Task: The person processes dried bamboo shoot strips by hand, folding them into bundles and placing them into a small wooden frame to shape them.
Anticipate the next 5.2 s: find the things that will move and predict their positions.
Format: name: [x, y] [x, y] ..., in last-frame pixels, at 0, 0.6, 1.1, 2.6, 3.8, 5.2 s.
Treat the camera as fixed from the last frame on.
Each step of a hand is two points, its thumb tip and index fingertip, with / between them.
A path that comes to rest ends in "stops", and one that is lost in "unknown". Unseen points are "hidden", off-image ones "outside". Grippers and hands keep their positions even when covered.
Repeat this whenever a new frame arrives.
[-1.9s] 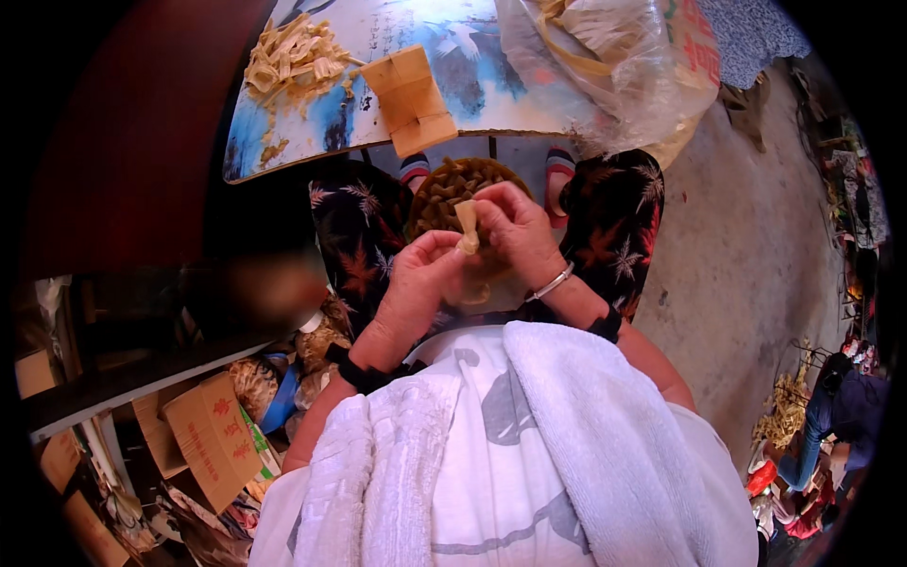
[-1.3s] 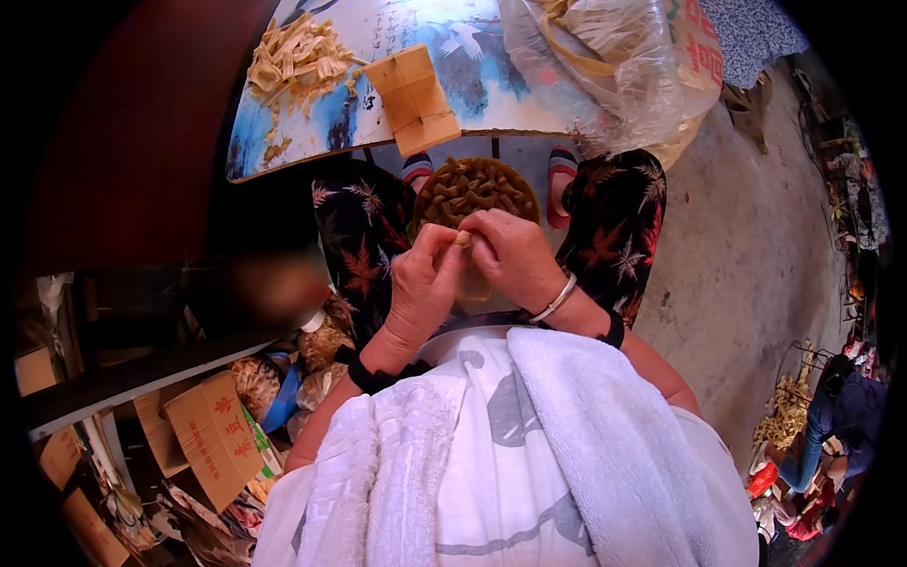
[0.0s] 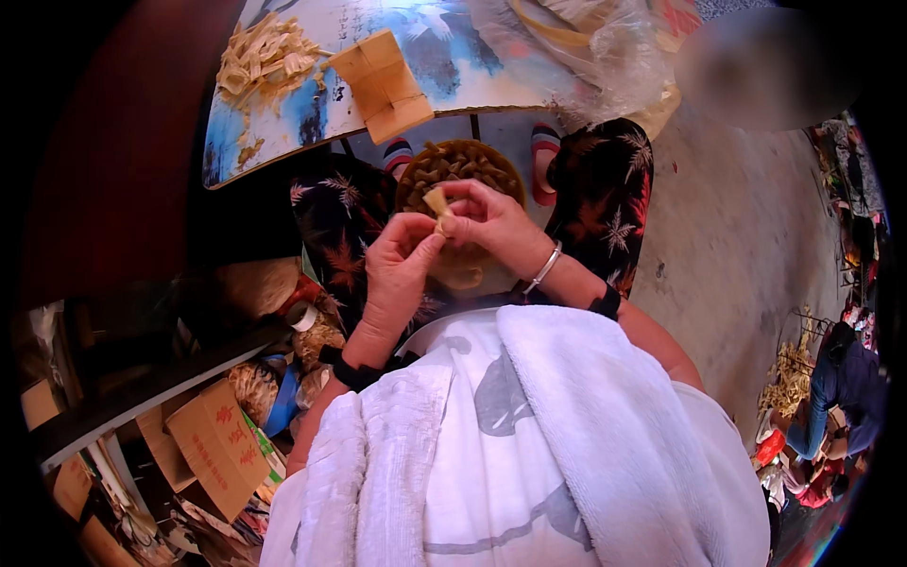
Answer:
pale yellow dried strip: [441, 211] [448, 219] [448, 208] [439, 172] [333, 150] [425, 248]
left hand: [441, 237]/[437, 227] [433, 250]/[431, 250] [439, 241]/[438, 240] [448, 236]/[446, 198] [335, 148]/[350, 147] [420, 227]/[439, 230]
right hand: [446, 227]/[437, 207] [447, 231]/[451, 226] [438, 218]/[453, 220] [440, 170]/[441, 187] [465, 158]/[466, 156] [423, 258]/[426, 253]

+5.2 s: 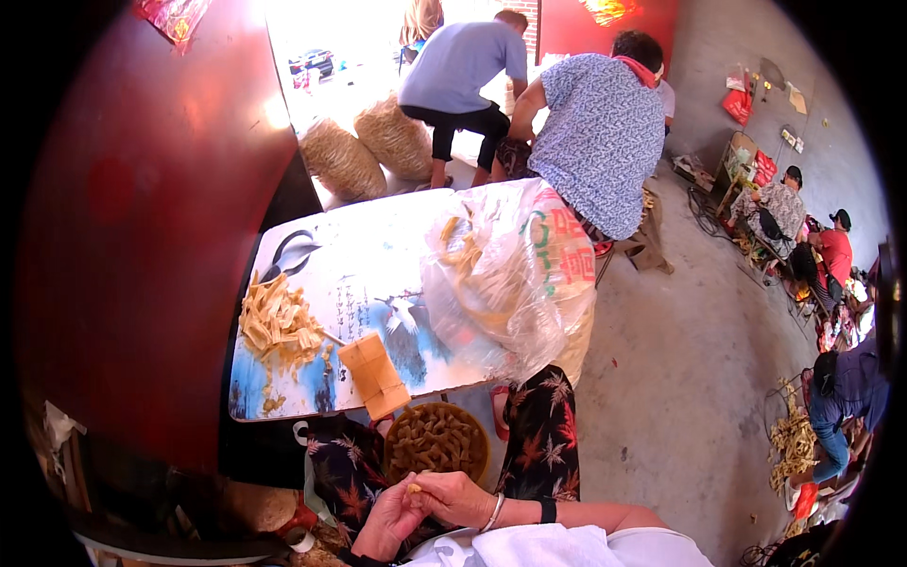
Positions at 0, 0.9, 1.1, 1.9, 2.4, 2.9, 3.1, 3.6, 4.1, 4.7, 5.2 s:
pale yellow dried strip: [414, 489] [430, 476] [422, 460] [419, 463] [412, 446] [409, 443] [422, 448] [422, 458] [428, 471] [428, 460] [416, 451]
left hand: [408, 473]/[423, 475] [425, 477]/[426, 463] [420, 470]/[422, 464] [415, 474]/[418, 469] [407, 463]/[407, 452] [408, 460]/[418, 452] [414, 466]/[425, 461] [418, 476]/[427, 463] [414, 476]/[422, 464] [421, 485]/[425, 484] [406, 463]/[414, 477]
right hand: [414, 496]/[416, 493] [423, 457]/[417, 464] [421, 462]/[415, 465] [422, 465]/[419, 466] [436, 455]/[437, 462] [429, 467]/[438, 453] [416, 469]/[412, 455] [425, 465]/[425, 460] [427, 465]/[429, 457] [422, 461]/[427, 454] [418, 440]/[418, 440]

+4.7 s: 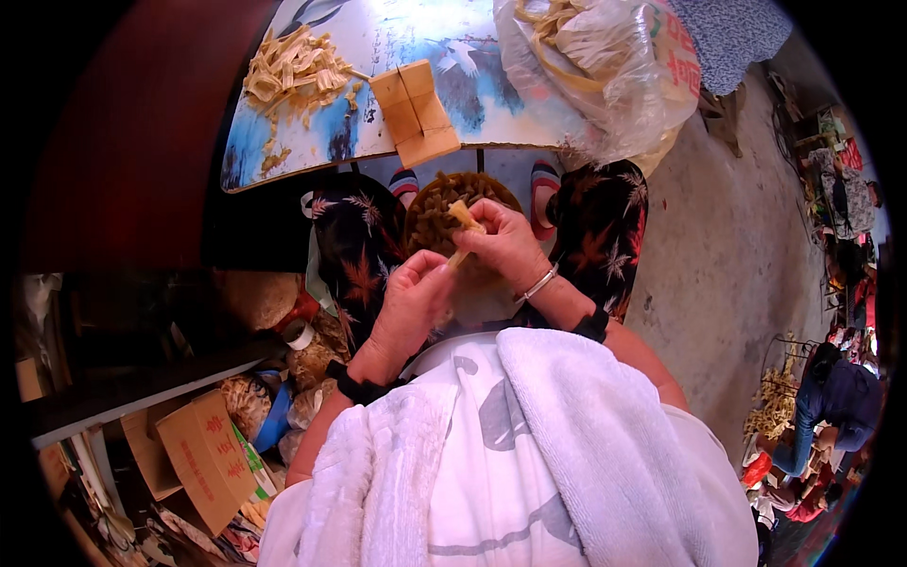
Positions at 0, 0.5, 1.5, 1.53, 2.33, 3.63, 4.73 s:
pale yellow dried strip: [463, 234] [451, 219] [379, 119] [371, 127] [371, 261] [396, 228] [438, 273]
left hand: [449, 265]/[454, 265] [437, 233]/[444, 252] [367, 122]/[375, 124] [363, 132]/[373, 131] [357, 253]/[359, 245] [397, 237]/[399, 232] [437, 281]/[439, 275]
right hand: [455, 234]/[462, 228] [457, 204]/[455, 205] [452, 112]/[459, 114] [462, 124]/[466, 124] [439, 262]/[443, 251] [433, 237]/[435, 221] [448, 258]/[444, 249]

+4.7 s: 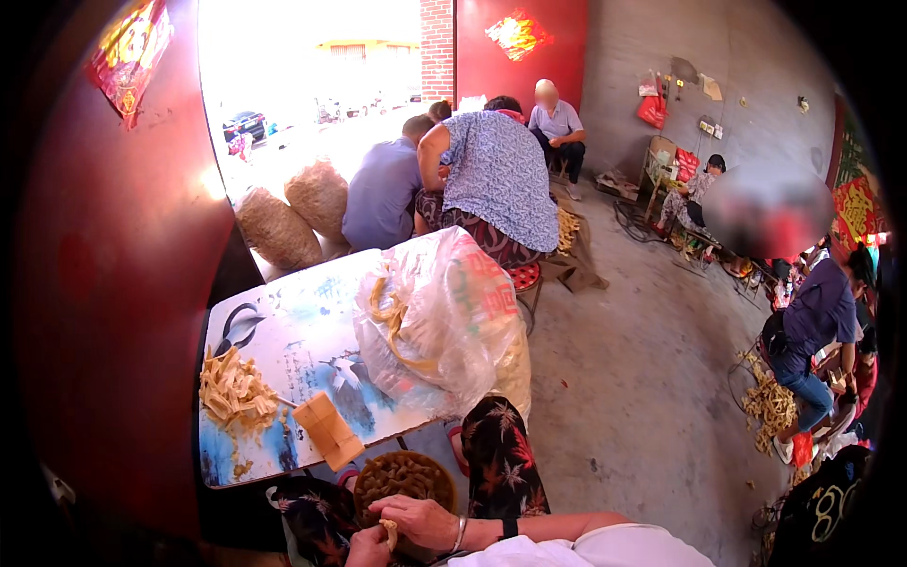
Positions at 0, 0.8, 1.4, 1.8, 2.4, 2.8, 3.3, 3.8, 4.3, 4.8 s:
pale yellow dried strip: [388, 532] [370, 523] [374, 524] [364, 519] [362, 497] [371, 495] [374, 496] [377, 488] [371, 492] [365, 488]
left hand: [393, 537]/[393, 533] [369, 519]/[369, 524] [367, 520]/[363, 521] [356, 519]/[360, 524] [364, 507]/[367, 499] [375, 508]/[380, 502] [380, 511]/[376, 508] [376, 511]/[386, 514] [367, 510]/[378, 515] [364, 505]/[374, 508]
right hand: [387, 520]/[383, 515] [370, 520]/[372, 521] [373, 514]/[374, 525] [373, 517]/[376, 514] [381, 505]/[384, 509] [374, 500]/[374, 493] [376, 500]/[378, 498] [371, 504]/[373, 498] [372, 489]/[367, 490] [375, 480]/[371, 482]

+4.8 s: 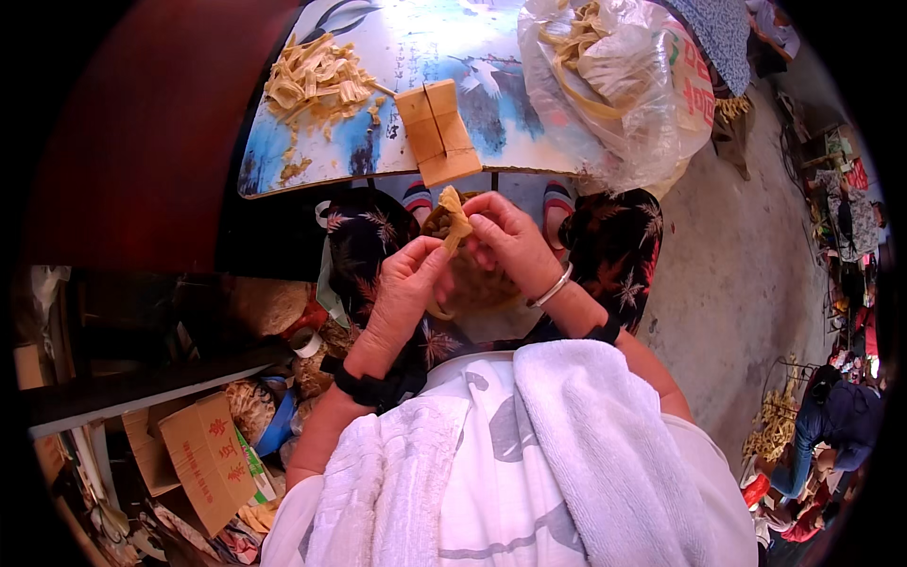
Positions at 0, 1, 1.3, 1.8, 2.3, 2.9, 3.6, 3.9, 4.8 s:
pale yellow dried strip: [453, 224] [433, 235] [431, 235] [431, 237] [432, 234] [431, 236] [450, 226] [451, 239] [466, 223]
left hand: [443, 249]/[453, 257] [433, 232]/[441, 244] [433, 235]/[439, 245] [431, 237]/[439, 250] [435, 237]/[439, 249] [436, 241]/[438, 251] [450, 249]/[450, 235] [455, 252]/[452, 242] [457, 250]/[457, 259]
right hand: [473, 218]/[465, 219] [459, 257]/[460, 243] [460, 256]/[458, 244] [459, 258]/[457, 246] [459, 256]/[459, 247] [460, 259]/[454, 249] [465, 245]/[469, 233] [463, 243]/[467, 234] [460, 240]/[455, 237]

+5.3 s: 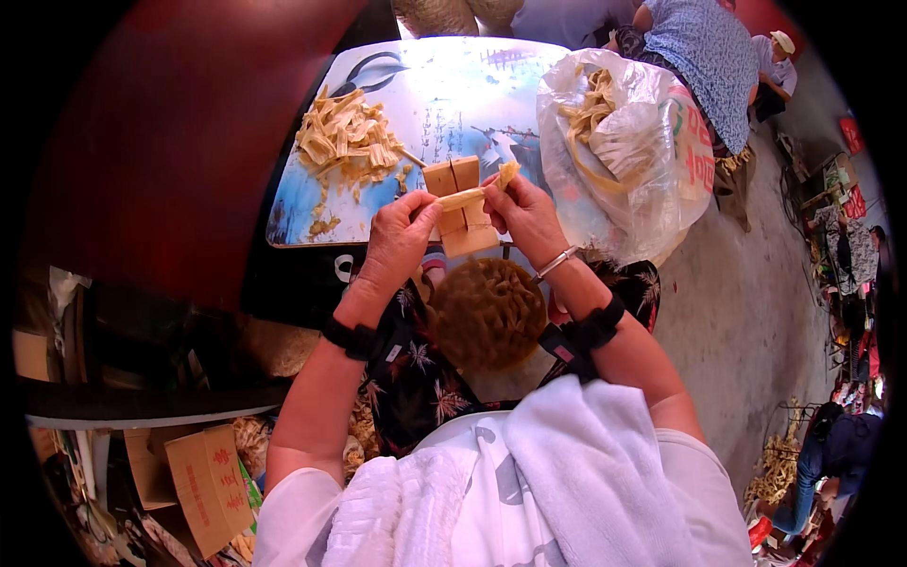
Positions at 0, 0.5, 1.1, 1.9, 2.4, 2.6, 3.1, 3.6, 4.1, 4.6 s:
pale yellow dried strip: [465, 197] [449, 184] [429, 191] [438, 175] [441, 177] [375, 172] [409, 314] [423, 327] [424, 341] [447, 313]
left hand: [438, 208]/[435, 209] [430, 197]/[428, 200] [450, 193]/[460, 192] [451, 185]/[449, 187] [450, 188]/[449, 191] [393, 179]/[390, 177] [428, 311]/[439, 316] [439, 324]/[445, 323] [408, 317]/[442, 318] [446, 322]/[459, 322]
right hand: [488, 186]/[483, 191] [476, 188]/[480, 182] [477, 209]/[482, 221] [465, 190]/[474, 190] [468, 200]/[478, 202] [503, 209]/[495, 213] [533, 269]/[526, 283] [542, 309]/[533, 320] [498, 279]/[497, 261] [476, 316]/[466, 304]

